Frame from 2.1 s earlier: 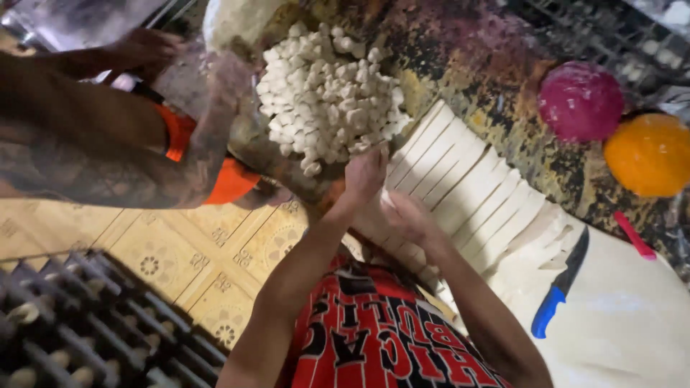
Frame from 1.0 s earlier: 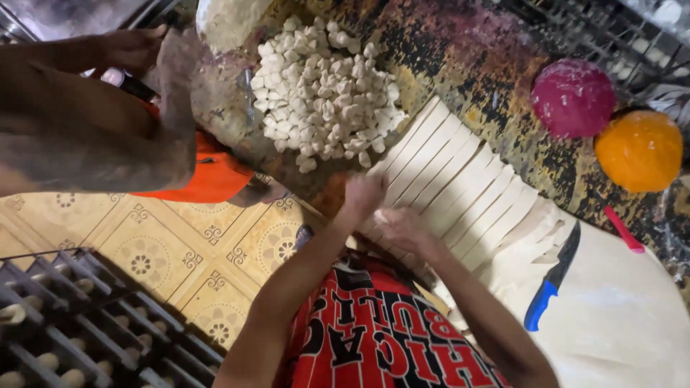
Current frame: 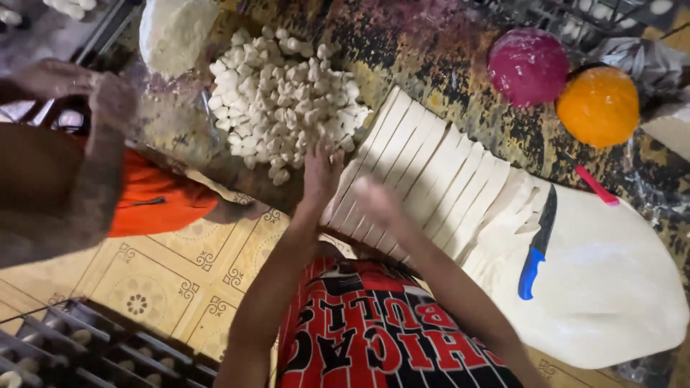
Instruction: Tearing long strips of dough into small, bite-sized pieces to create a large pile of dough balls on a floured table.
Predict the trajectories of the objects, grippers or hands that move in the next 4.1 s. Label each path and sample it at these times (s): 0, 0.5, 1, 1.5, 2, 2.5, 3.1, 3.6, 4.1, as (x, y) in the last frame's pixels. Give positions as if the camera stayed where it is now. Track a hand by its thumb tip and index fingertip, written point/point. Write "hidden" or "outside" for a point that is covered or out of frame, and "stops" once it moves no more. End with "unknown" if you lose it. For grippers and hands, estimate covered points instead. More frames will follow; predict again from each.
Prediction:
left hand: (343, 156)/(330, 146) (364, 199)/(357, 206) (360, 187)/(352, 178) (357, 188)/(351, 199) (367, 214)/(365, 211) (337, 157)/(327, 156) (371, 218)/(365, 211) (363, 206)/(353, 177) (360, 196)/(357, 203)
right hand: (350, 196)/(356, 192) (374, 220)/(367, 214) (364, 200)/(370, 183) (356, 229)/(359, 224) (380, 226)/(367, 205) (346, 221)/(347, 215) (374, 233)/(377, 232) (363, 222)/(365, 197) (366, 224)/(367, 227)

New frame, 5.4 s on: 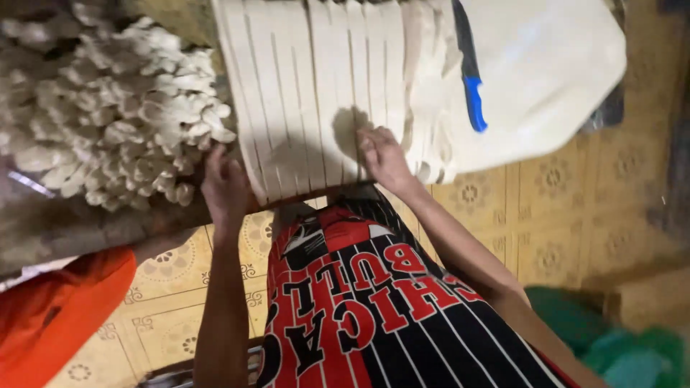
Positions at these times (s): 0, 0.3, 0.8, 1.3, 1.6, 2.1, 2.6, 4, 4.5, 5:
blue-handled knife: (469, 67) (469, 67) (469, 67) (469, 67) (469, 67) (469, 67) (484, 70) (456, 88) stops
long dough strip: hidden hidden (452, 49) (436, 85) (344, 125) (347, 131) (358, 122) (348, 129) (354, 143) (310, 161)
left hand: (238, 160)/(222, 144) (333, 146)/(332, 138) (456, 14)/outside (433, 105)/(431, 92) (279, 146)/(268, 135) (305, 149)/(289, 136) (423, 137)/(417, 111) (299, 121)/(287, 108) (250, 189)/(235, 167) (225, 227)/(248, 231)
right hand: (367, 143)/(359, 139) (393, 151)/(391, 149) (483, 31)/(478, 9) (454, 35)/(453, 9) (426, 99)/(431, 93) (392, 147)/(391, 125) (495, 101)/(502, 72) (369, 156)/(364, 127) (419, 67)/(410, 53) (272, 243)/(244, 224)

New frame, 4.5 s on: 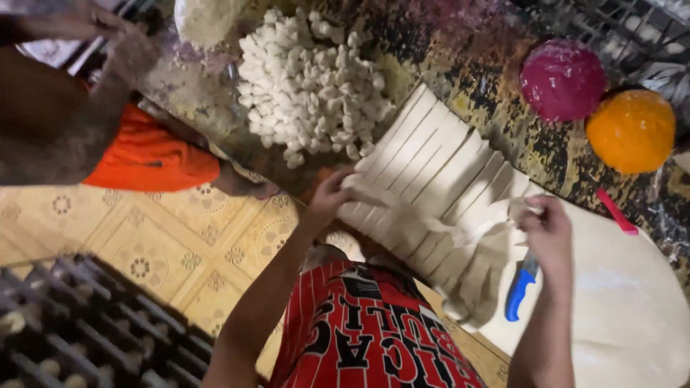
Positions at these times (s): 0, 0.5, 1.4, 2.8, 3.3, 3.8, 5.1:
long dough strip: (442, 227) (402, 214) (426, 219) (430, 220) stops
left hand: (353, 193)/(358, 174) (313, 200)/(317, 218) (330, 189)/(318, 162) (336, 187)/(332, 199) (342, 202)/(341, 201) (327, 172)/(324, 184) (349, 208)/(346, 210)
right hand: (524, 222)/(526, 210) (322, 241)/(321, 212) (330, 204)/(335, 183) (328, 223)/(339, 217) (342, 220)/(334, 196) (341, 223)/(340, 218) (351, 225)/(347, 203)

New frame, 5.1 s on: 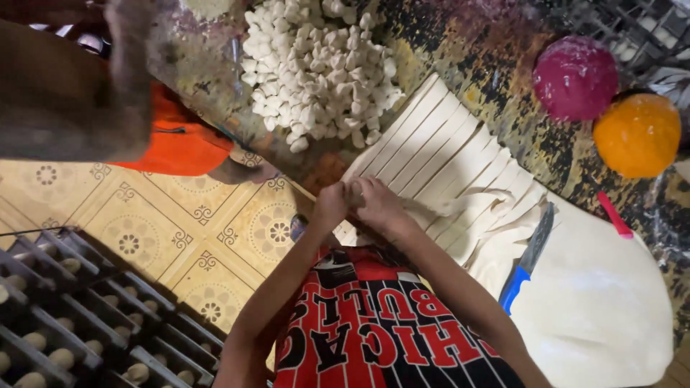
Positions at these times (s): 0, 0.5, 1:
long dough strip: (437, 208) (419, 214) (433, 211)
left hand: (352, 192)/(349, 194) (340, 147)/(327, 143) (356, 178)/(349, 191)
right hand: (356, 211)/(352, 188) (336, 209)/(336, 209) (351, 208)/(355, 207)

